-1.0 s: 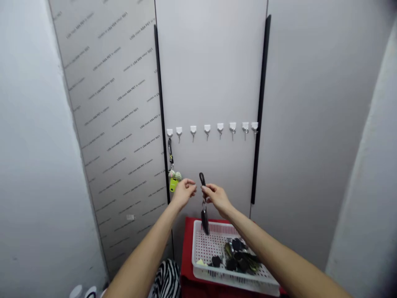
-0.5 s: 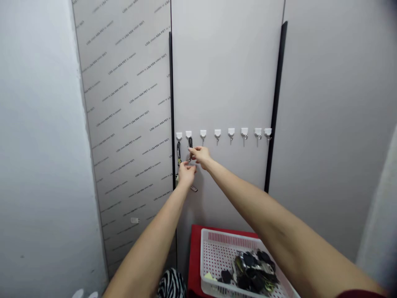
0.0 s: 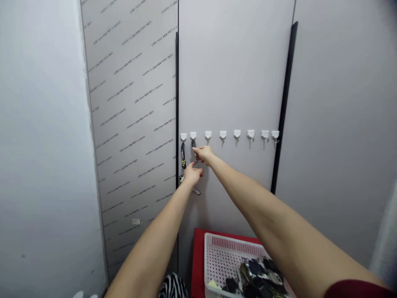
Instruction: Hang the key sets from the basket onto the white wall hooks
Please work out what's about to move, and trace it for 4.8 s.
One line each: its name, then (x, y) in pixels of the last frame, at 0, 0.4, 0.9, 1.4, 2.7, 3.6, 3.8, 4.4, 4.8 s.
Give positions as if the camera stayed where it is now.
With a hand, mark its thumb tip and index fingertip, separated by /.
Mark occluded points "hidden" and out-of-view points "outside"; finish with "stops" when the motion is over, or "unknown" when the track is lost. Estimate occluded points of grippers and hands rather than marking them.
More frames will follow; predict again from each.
brass key bunch on rings: hidden hidden (252, 275) (240, 265) (239, 273) (234, 232) (232, 225) (216, 169) (210, 151)
left hand: (203, 171)/(196, 164) (201, 197)/(198, 192) (239, 284)/(237, 264) (230, 259)/(232, 250) (240, 288)/(237, 277) (227, 216)/(222, 214) (223, 217)/(219, 215) (213, 170)/(212, 161) (209, 162)/(210, 154)

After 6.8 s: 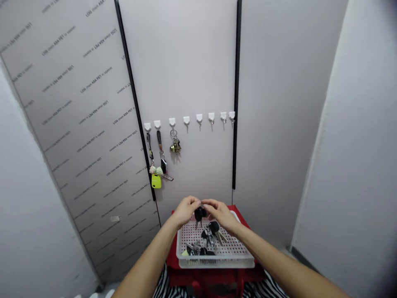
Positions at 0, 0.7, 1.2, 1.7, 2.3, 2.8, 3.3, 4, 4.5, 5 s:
small bunch of black-headed keys: (200, 214) (193, 187) (189, 133) (188, 137) stops
black keys on silver clip: hidden hidden hidden hidden (210, 238) (210, 207) (205, 198) (205, 191) (203, 138) (201, 140)
left hand: (201, 202)/(201, 207) (193, 177)/(192, 182) (187, 140)/(187, 134) (184, 171)/(183, 164) (203, 236)/(206, 233) (206, 206)/(205, 205) (204, 197)/(204, 195) (205, 174)/(205, 177) (206, 146)/(207, 138) (202, 161)/(199, 154)
right hand: (204, 206)/(199, 204) (195, 177)/(198, 182) (191, 126)/(191, 128) (193, 142)/(192, 140) (211, 227)/(212, 234) (209, 201)/(209, 205) (205, 189)/(207, 193) (205, 178)/(203, 180) (201, 126)/(201, 130) (203, 132)/(201, 131)

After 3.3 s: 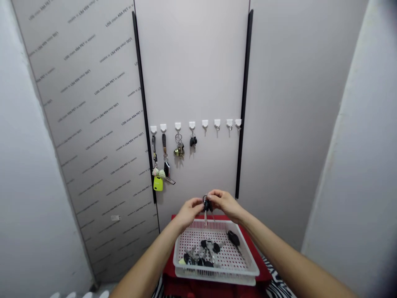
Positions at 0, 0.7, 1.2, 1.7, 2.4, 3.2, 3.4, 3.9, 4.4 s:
black keys on silver clip: (207, 206) (206, 198) (208, 144) (206, 146) stops
black and silver keys on small ring: (210, 248) (210, 248) (210, 248) (210, 248) (210, 252) (203, 206) (205, 206) (213, 203) (211, 197)
left hand: (206, 205)/(205, 203) (208, 180)/(207, 183) (211, 152)/(211, 145) (206, 167)/(203, 159) (202, 253)/(205, 247) (202, 201)/(199, 206) (202, 199)/(201, 207) (200, 199)/(201, 209) (206, 201)/(207, 199)
right hand: (207, 196)/(208, 200) (208, 185)/(205, 187) (207, 132)/(206, 136) (208, 138)/(206, 137) (215, 255)/(213, 248) (207, 205)/(206, 203) (209, 206)/(206, 204) (214, 196)/(213, 201) (211, 191)/(211, 194)

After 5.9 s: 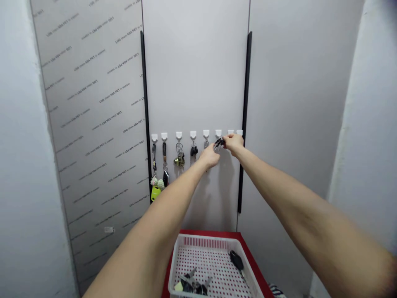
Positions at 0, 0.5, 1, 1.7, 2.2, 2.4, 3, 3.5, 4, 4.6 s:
black and silver key bunch: (201, 288) (201, 288) (197, 282) (205, 233) (217, 207) (224, 186) (233, 146) (231, 150) stops
large black car key: (237, 261) (237, 261) (237, 261) (237, 261) (237, 261) (237, 261) (237, 261) (237, 261) (232, 256) (226, 250)
left hand: (218, 157)/(215, 146) (201, 222)/(200, 210) (194, 270)/(195, 270) (202, 223)/(199, 224) (215, 216)/(216, 209) (221, 192)/(220, 183) (233, 163)/(231, 154) (224, 247)/(225, 240) (221, 273)/(225, 264) (225, 246)/(226, 244)
right hand: (222, 138)/(221, 140) (224, 169)/(221, 164) (209, 279)/(207, 286) (205, 229)/(203, 236) (217, 200)/(215, 203) (226, 177)/(225, 180) (234, 139)/(234, 141) (238, 199)/(233, 194) (227, 253)/(227, 255) (225, 238)/(222, 234)

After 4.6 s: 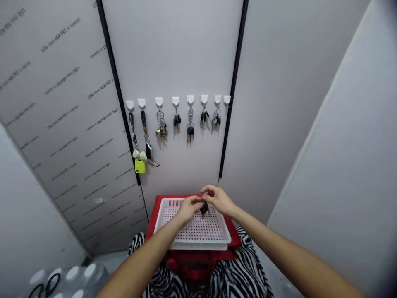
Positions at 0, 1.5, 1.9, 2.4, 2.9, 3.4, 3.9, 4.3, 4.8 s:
lanyard key set with neon green tag: (138, 155) (138, 155) (138, 155) (138, 155) (143, 154) (132, 146) (175, 207) (170, 208) (167, 207)
key set with dark strap and black fob: (148, 145) (148, 145) (148, 145) (148, 145) (150, 146) (141, 132) (182, 202) (179, 210) (181, 209)
brass key bunch on rings: (162, 128) (162, 128) (162, 128) (162, 128) (158, 130) (158, 123) (155, 143) (187, 208) (205, 228)
large black car key: (204, 207) hidden hidden (227, 116) stops
left hand: (203, 204)/(205, 203) (206, 139)/(205, 136) (174, 135)/(165, 120) (156, 128)/(139, 113) (147, 136)/(144, 134) (143, 112)/(140, 113) (181, 179)/(177, 181) (166, 198)/(165, 192) (181, 123)/(180, 123)

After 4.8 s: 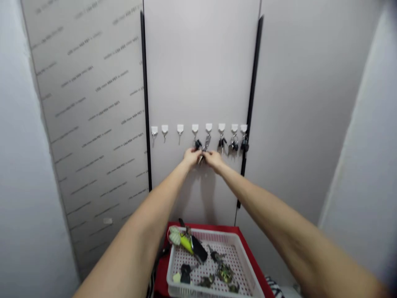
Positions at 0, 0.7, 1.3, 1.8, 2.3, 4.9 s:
small bunch of black-headed keys: (197, 147) (197, 120) hidden hidden hidden hidden
black keys on silver clip: (205, 152) (207, 120) hidden hidden hidden hidden
black and silver keys on small ring: (222, 144) (222, 144) (222, 144) (231, 125) (229, 120) hidden
black and silver key bunch: (233, 146) (233, 146) (237, 145) (243, 132) (246, 138) (253, 125)
left hand: (201, 149)/(200, 148) (202, 122)/(202, 123) (223, 161)/(217, 158) (234, 128)/(234, 131) (227, 118)/(226, 124) (224, 254)/(226, 260)
right hand: (204, 152)/(205, 154) (208, 119)/(206, 123) (238, 147)/(240, 146) (248, 124)/(243, 126) (249, 135)/(249, 137) (252, 114)/(260, 118)

